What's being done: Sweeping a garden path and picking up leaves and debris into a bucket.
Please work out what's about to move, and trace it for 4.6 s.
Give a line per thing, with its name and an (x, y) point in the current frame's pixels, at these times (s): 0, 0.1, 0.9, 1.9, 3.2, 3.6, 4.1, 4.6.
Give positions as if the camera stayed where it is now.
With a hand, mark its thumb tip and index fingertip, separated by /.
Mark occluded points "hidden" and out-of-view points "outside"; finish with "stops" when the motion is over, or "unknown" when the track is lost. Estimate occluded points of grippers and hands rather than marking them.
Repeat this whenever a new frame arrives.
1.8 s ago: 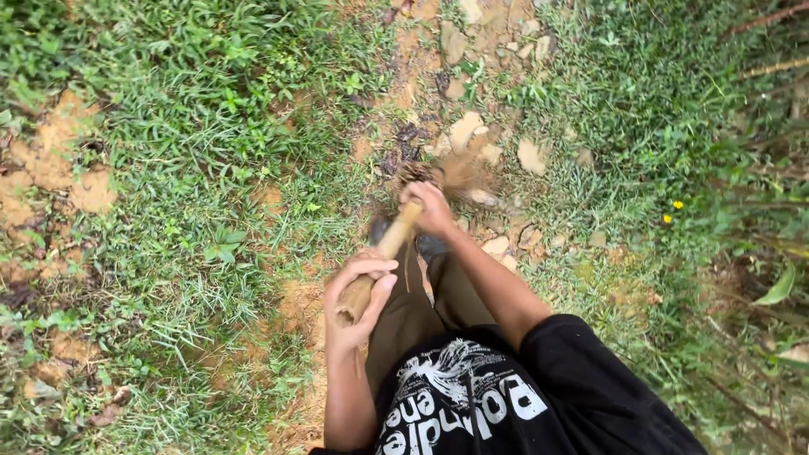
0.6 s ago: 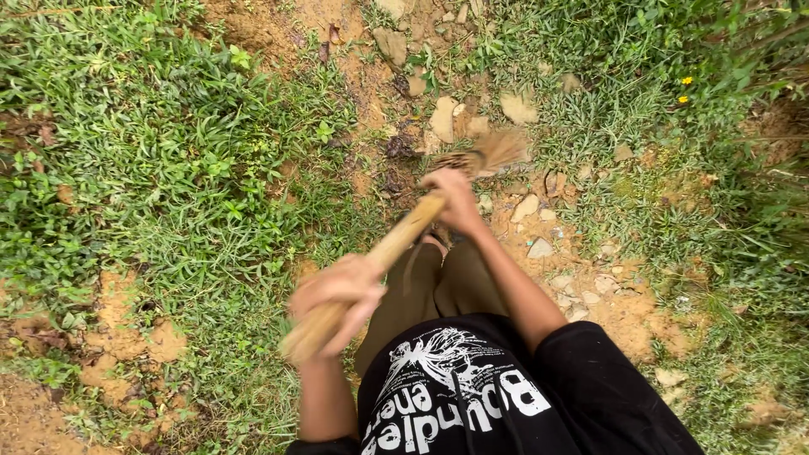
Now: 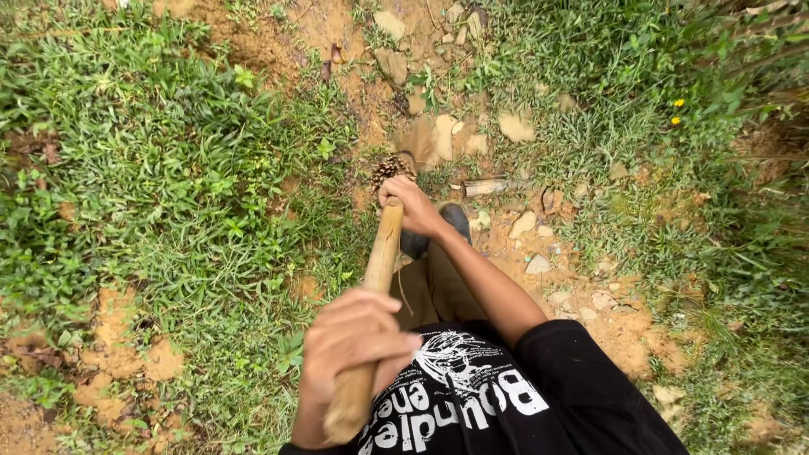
stick broom with wooden handle: (393, 202) (421, 183) outside outside outside outside outside outside
left hand: (422, 347)/(420, 334) (414, 337)/(403, 322) outside outside outside outside outside outside
right hand: (377, 215)/(386, 202) (400, 199)/(406, 187) (408, 78)/(416, 65) (448, 29)/(460, 15) outside outside outside outside

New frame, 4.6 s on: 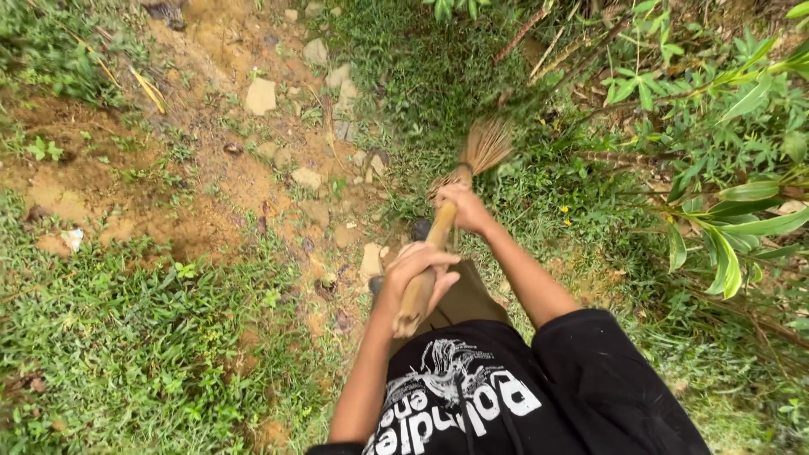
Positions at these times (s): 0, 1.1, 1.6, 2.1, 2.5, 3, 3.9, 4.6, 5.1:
stick broom with wooden handle: (450, 202) (341, 263) (338, 274) (208, 359) (272, 319) (181, 387) (190, 325) (178, 174) (131, 136)
left hand: (458, 278)/(455, 259) (374, 318)/(359, 298) (328, 360)/(312, 354) (242, 444)/(210, 449) (252, 399)/(238, 397) outside (163, 443)/(134, 448) (163, 192)/(141, 179) (106, 180)/(74, 173)
right hand: (433, 215)/(438, 206) (345, 274)/(341, 264) (343, 289)/(344, 272) (237, 358)/(240, 354) (292, 330)/(287, 318) (221, 381)/(219, 370) (235, 326)/(223, 311) (226, 197)/(223, 193) (192, 169)/(184, 157)

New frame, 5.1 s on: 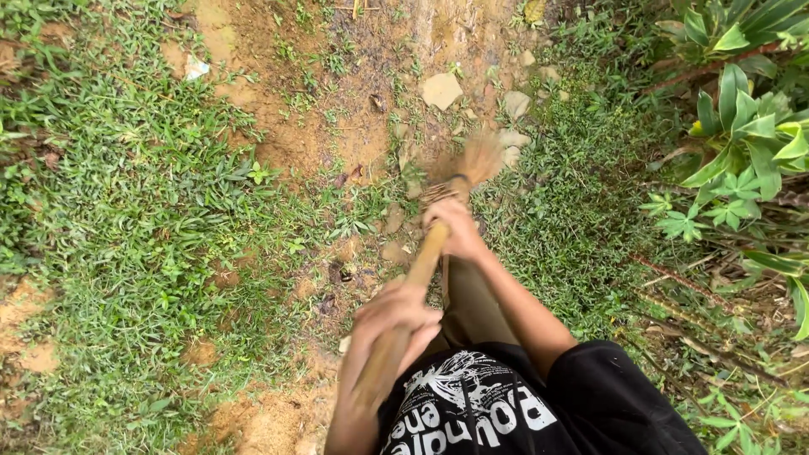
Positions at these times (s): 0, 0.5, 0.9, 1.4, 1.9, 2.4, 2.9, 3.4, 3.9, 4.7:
stick broom with wooden handle: (440, 221) (348, 233) (381, 250) (294, 262) (358, 190) (261, 176) (223, 157) (209, 127) (183, 222) (209, 320)
left hand: (441, 331)/(432, 317) (408, 321)/(397, 301) (371, 337)/(360, 326) (328, 390)/(307, 385) (367, 256)/(355, 239) (222, 295)/(202, 289) (206, 177)/(181, 163) (164, 145)/(139, 135) (123, 210)/(79, 212) (167, 333)/(146, 344)
right hand: (424, 236)/(429, 225) (340, 249)/(346, 242) (376, 270)/(381, 260) (304, 284)/(306, 270) (360, 210)/(361, 202) (275, 209)/(278, 198) (261, 195)/(256, 186) (260, 159)/(254, 157) (259, 250)/(258, 243) (278, 321)/(279, 312)

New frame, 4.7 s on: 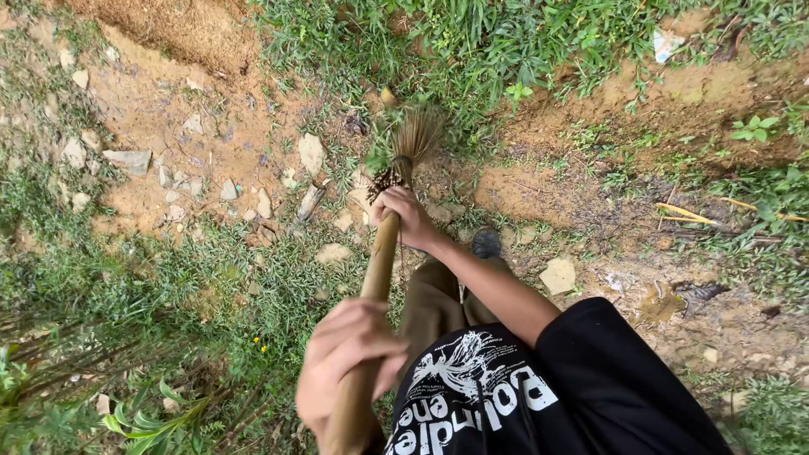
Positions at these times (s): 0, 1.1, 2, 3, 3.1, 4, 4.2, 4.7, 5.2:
stick broom with wooden handle: (391, 212) (406, 231) (310, 216) (276, 204) (266, 211) (227, 263) (230, 244) (247, 242) (234, 82)
left hand: (414, 347)/(405, 333) (348, 289)/(342, 281) (139, 311)/(136, 291) (158, 250)/(147, 238) (99, 266)/(84, 254) (51, 348)/(35, 349) (135, 274)/(111, 266) (77, 320)/(40, 309) (232, 256)/(229, 253)
right hand: (371, 216)/(379, 215) (381, 235)/(388, 232) (284, 230)/(292, 223) (267, 212)/(254, 207) (260, 223)/(250, 217) (223, 281)/(217, 269) (211, 262)/(215, 251) (235, 259)/(225, 247) (107, 77)/(124, 73)

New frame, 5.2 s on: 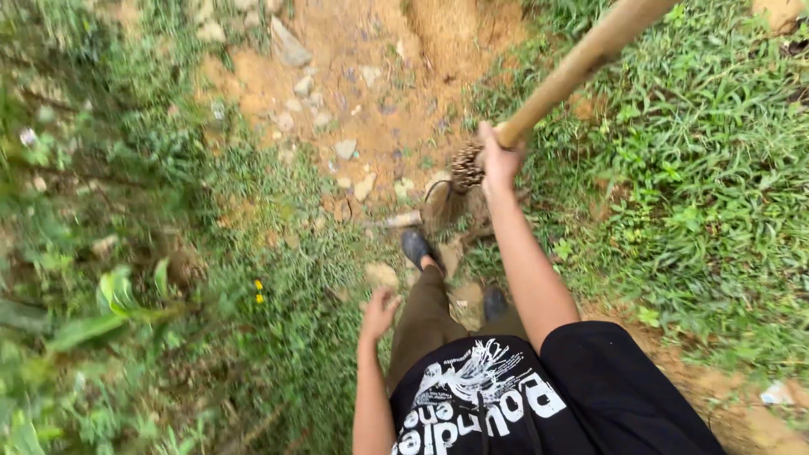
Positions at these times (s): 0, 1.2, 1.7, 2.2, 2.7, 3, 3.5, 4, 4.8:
stick broom with wooden handle: (493, 147) (579, 12) stops
left hand: (398, 295)/(391, 285) (291, 75)/(293, 77) (240, 4)/(240, 19) outside outside outside outside outside outside
right hand: (483, 126)/(493, 131) (437, 72)/(438, 79) outside outside outside outside outside outside outside

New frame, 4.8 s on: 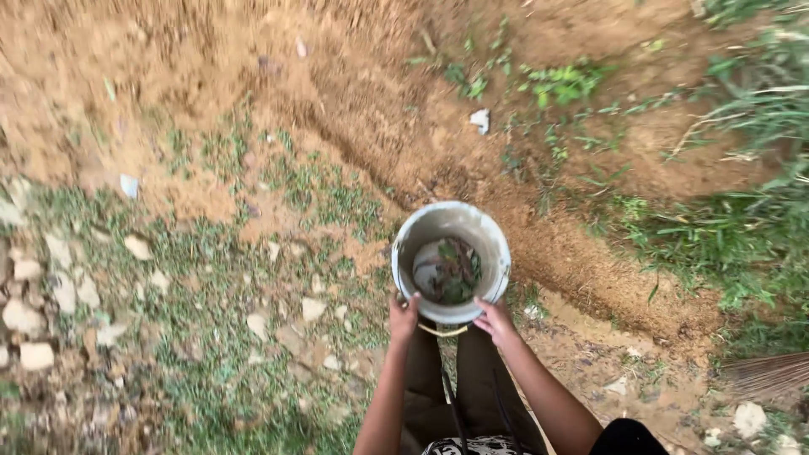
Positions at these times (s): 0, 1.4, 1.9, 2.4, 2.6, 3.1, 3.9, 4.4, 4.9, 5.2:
pale grey plastic bucket: (450, 263) outside outside outside outside outside outside outside outside outside
bunch of loose green leaves and weeds: hidden outside outside outside outside outside outside outside outside (801, 387)
left hand: (416, 290)/(399, 287) outside outside outside outside outside outside outside outside outside
right hand: (473, 296)/(477, 294) outside outside outside outside outside outside outside outside (802, 404)/(800, 393)

